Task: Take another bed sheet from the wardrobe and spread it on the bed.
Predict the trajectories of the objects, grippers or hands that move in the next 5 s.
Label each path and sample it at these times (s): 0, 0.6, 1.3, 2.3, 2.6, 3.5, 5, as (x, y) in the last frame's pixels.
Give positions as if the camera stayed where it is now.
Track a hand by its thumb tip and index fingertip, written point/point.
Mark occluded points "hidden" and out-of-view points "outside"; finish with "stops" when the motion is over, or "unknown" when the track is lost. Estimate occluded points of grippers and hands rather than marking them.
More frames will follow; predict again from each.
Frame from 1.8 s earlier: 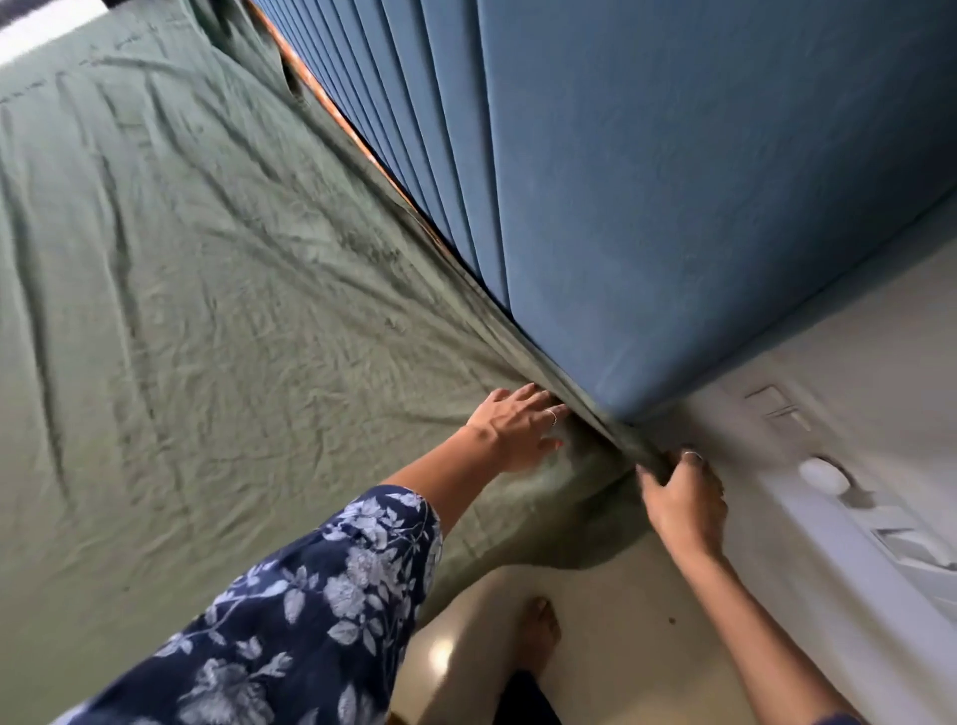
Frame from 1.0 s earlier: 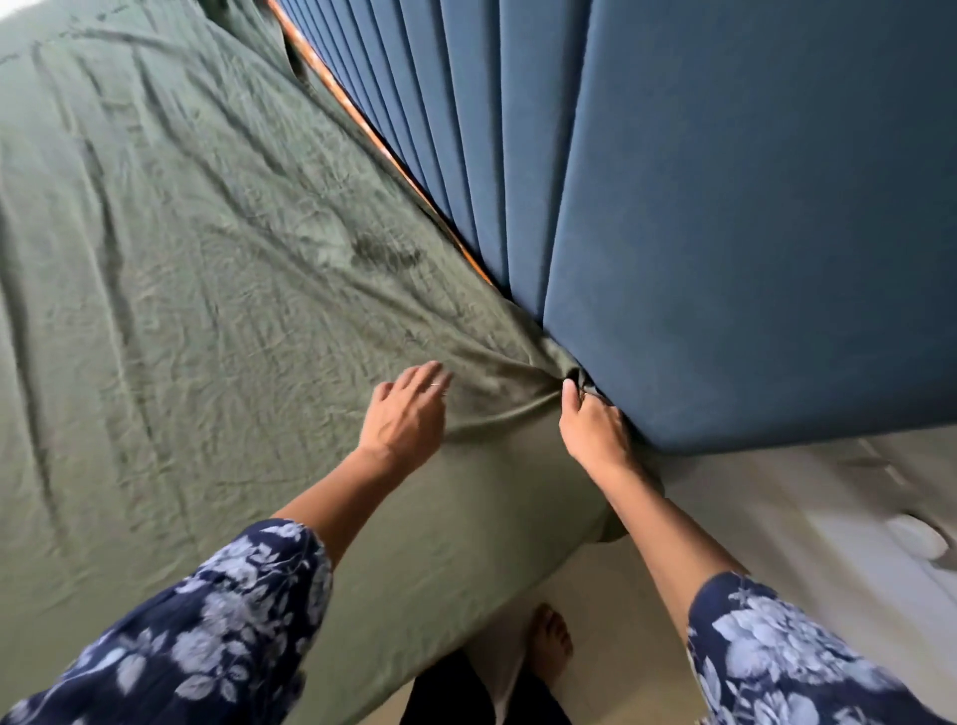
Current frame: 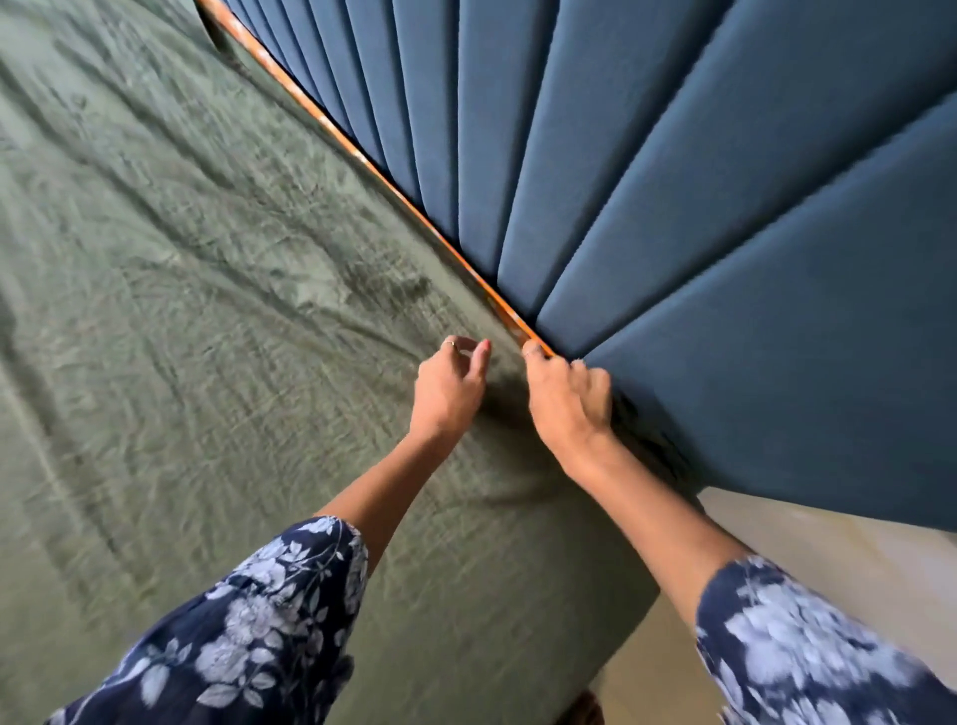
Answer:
olive green bed sheet: (239, 359) (271, 347) (274, 345) (308, 315) (312, 323) (352, 344) (281, 422)
left hand: (486, 339)/(479, 355) (495, 335)/(495, 331) (514, 306)/(509, 304) (549, 344)/(540, 311) (547, 337)/(526, 316) (542, 346)/(519, 323) (550, 469)/(548, 433)
right hand: (548, 381)/(534, 352) (529, 343)/(531, 352) (539, 323)/(537, 353) (545, 356)/(552, 377) (577, 413)/(573, 382) (671, 505)/(670, 480) (660, 481)/(668, 523)

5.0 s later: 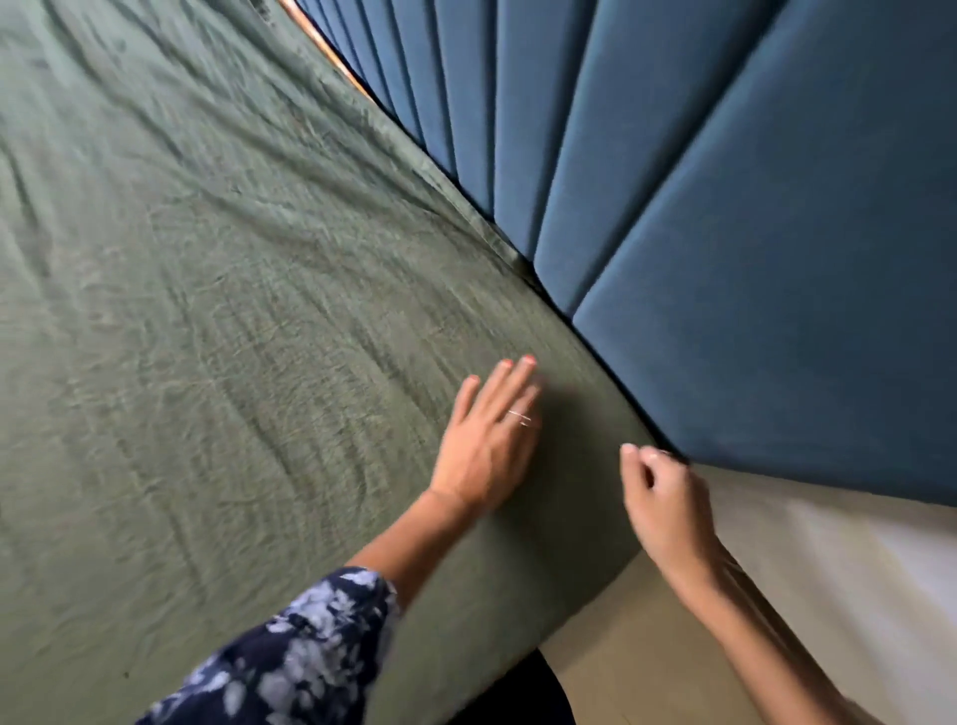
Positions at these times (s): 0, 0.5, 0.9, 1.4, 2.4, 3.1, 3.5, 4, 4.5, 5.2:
olive green bed sheet: (254, 344) (176, 259) (179, 250) (170, 228) (192, 244) (216, 239) (213, 239) (230, 325) (267, 362) (301, 402)
left hand: (526, 424)/(530, 389) (251, 331)/(208, 307) (306, 275)/(252, 248) (307, 278)/(254, 248) (330, 289)/(282, 255) (335, 289)/(286, 256) (335, 288)/(285, 254) (440, 402)/(424, 360) (521, 480)/(508, 425) (615, 565)/(595, 471)
right hand: (637, 444)/(640, 489) (381, 243)/(401, 219) (403, 159)/(422, 145) (388, 188)/(402, 143) (395, 160)/(412, 142) (404, 185)/(458, 199) (458, 259)/(491, 245) (515, 315)/(533, 293) (583, 390)/(601, 359) (650, 478)/(648, 482)

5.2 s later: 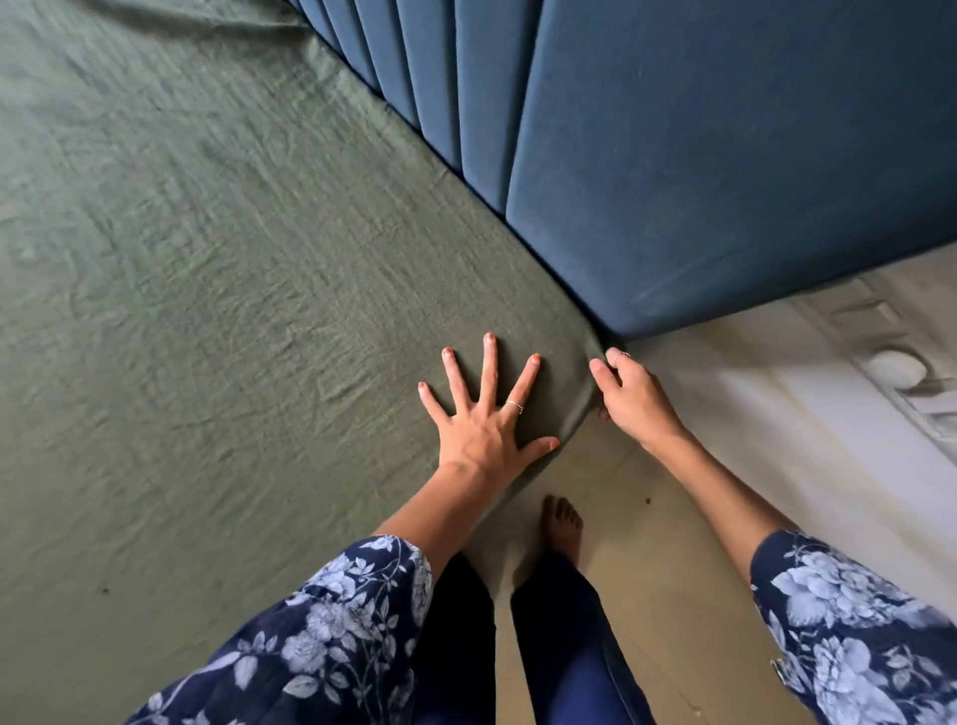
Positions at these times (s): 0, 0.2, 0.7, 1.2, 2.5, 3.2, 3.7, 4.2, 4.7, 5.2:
olive green bed sheet: (239, 314) (210, 336) (53, 283) outside (79, 101) (75, 99) (84, 96) (84, 94) (74, 77) (61, 84)
left hand: (559, 437)/(535, 354) (567, 442)/(541, 363) (448, 356)/(397, 303) (196, 174)/(128, 137) (183, 146)/(141, 129) (186, 150)/(148, 132) (187, 150)/(148, 132) (189, 152)/(149, 132) stops
right hand: (590, 362)/(591, 369) (606, 378)/(618, 396) (508, 309)/(517, 320) (305, 108)/(302, 75) outside outside outside outside outside outside

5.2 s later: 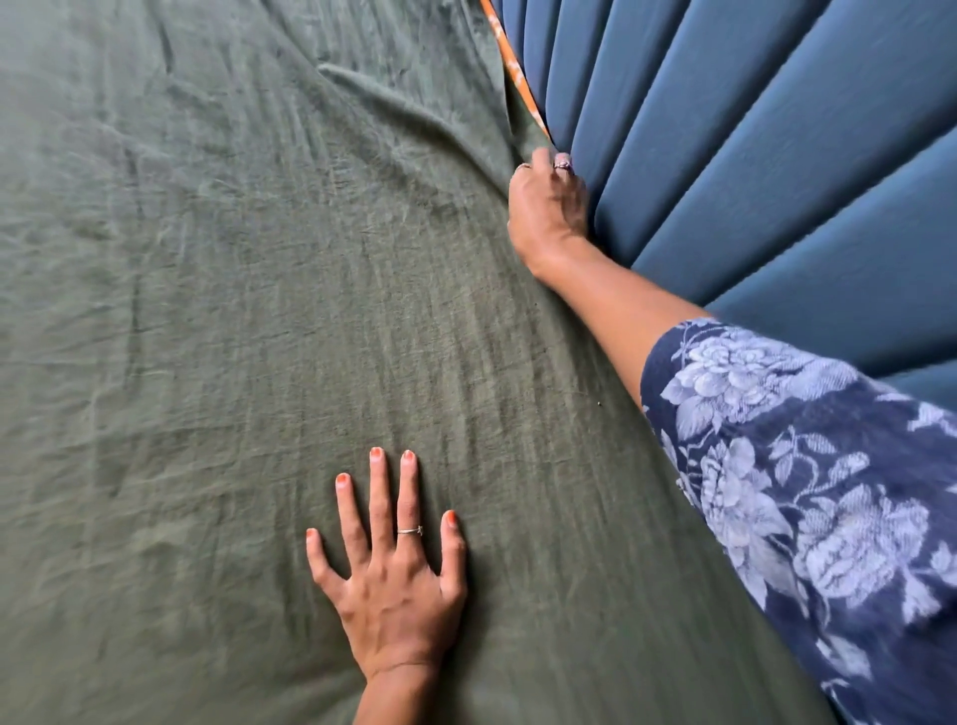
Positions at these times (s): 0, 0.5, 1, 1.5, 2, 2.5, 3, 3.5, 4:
olive green bed sheet: (329, 359) (325, 359) (328, 375) (289, 445) outside outside outside outside outside
left hand: (445, 523)/(402, 459) (447, 521)/(404, 458) (446, 523)/(403, 460) (454, 525)/(410, 459) outside outside outside outside outside
right hand: (538, 192)/(532, 174) (532, 114)/(553, 164) (514, 283)/(545, 244) (557, 346)/(569, 300) outside outside outside outside outside

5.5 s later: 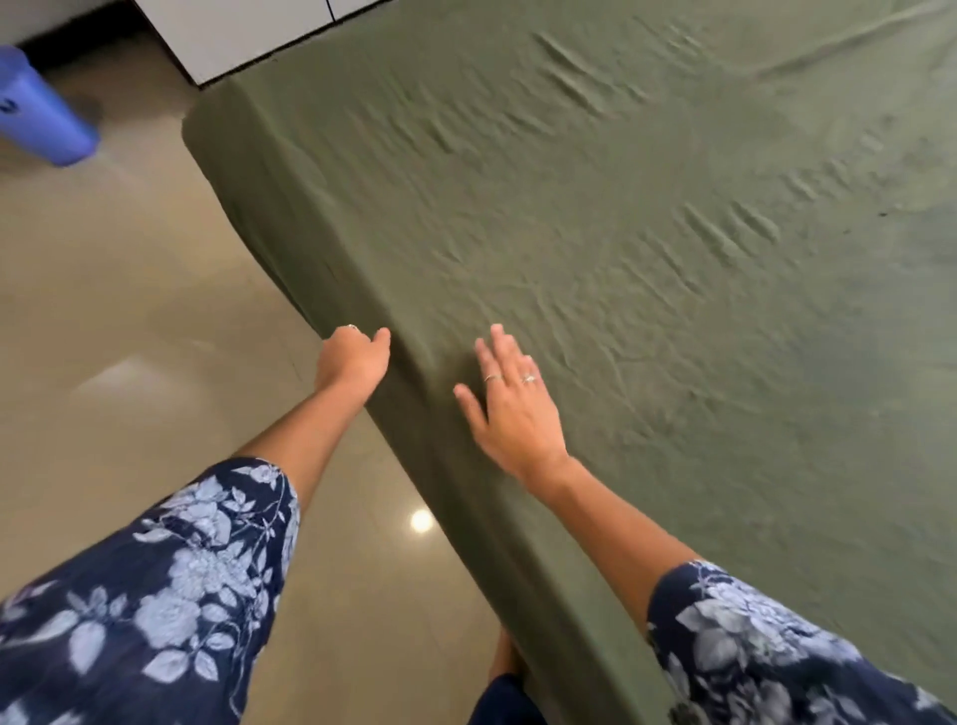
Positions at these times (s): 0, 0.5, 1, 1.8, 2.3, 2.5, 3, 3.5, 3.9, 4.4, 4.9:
olive green bed sheet: (628, 299) (573, 236) (540, 158) (425, 66) (425, 18) outside (413, 7) outside outside outside outside
left hand: (378, 328)/(365, 348) (355, 302)/(355, 329) (312, 196)/(311, 235) (288, 148)/(272, 174) (242, 110)/(243, 131) (238, 82)/(227, 107) (227, 72)/(218, 84) (160, 62)/(141, 56) (221, 14)/(229, 25) outside/(396, 4) (370, 23)/(386, 44)
right hand: (461, 387)/(485, 345) (420, 346)/(430, 306) (360, 288)/(407, 279) (286, 164)/(346, 197) (276, 165)/(342, 200) (284, 61)/(327, 92) (280, 61)/(328, 69) (252, 60)/(307, 50) (285, 36)/(331, 46) (301, 53)/(368, 50) (278, 36)/(312, 62)

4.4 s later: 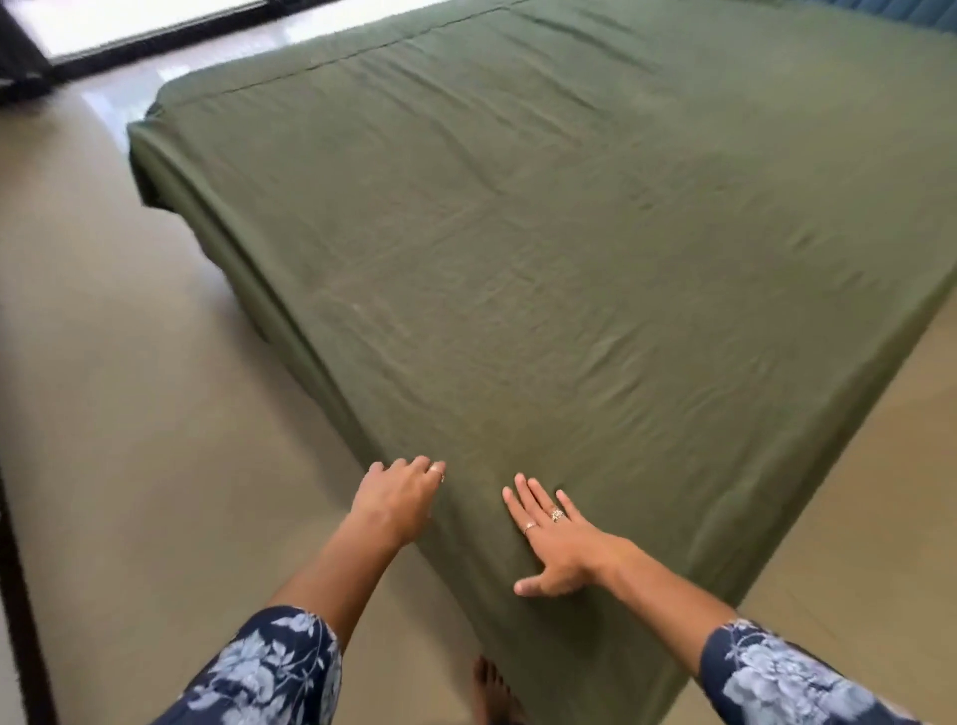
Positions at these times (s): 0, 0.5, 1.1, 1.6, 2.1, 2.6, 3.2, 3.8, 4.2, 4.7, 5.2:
olive green bed sheet: (553, 269) (541, 255) (546, 250) (534, 226) (462, 194) (450, 199) (455, 192) (429, 196) (406, 187) (384, 154) (357, 140)
left hand: (428, 496)/(444, 452) (457, 491)/(473, 474) (466, 512)/(475, 513) (414, 473)/(459, 467) (321, 362)/(338, 355) (314, 370)/(333, 366) (295, 390)/(304, 397) (255, 307)/(281, 295) (248, 279)/(253, 287) (220, 258)/(241, 252) (199, 214)/(213, 222)
right hand: (512, 587)/(509, 483) (469, 647)/(507, 578) (496, 701)/(519, 662) (467, 550)/(504, 560) (351, 397)/(358, 395) (338, 396)/(354, 398) (316, 425)/(318, 428) (265, 377)/(301, 369) (266, 307)/(275, 316) (222, 271)/(249, 274) (213, 230)/(217, 243)

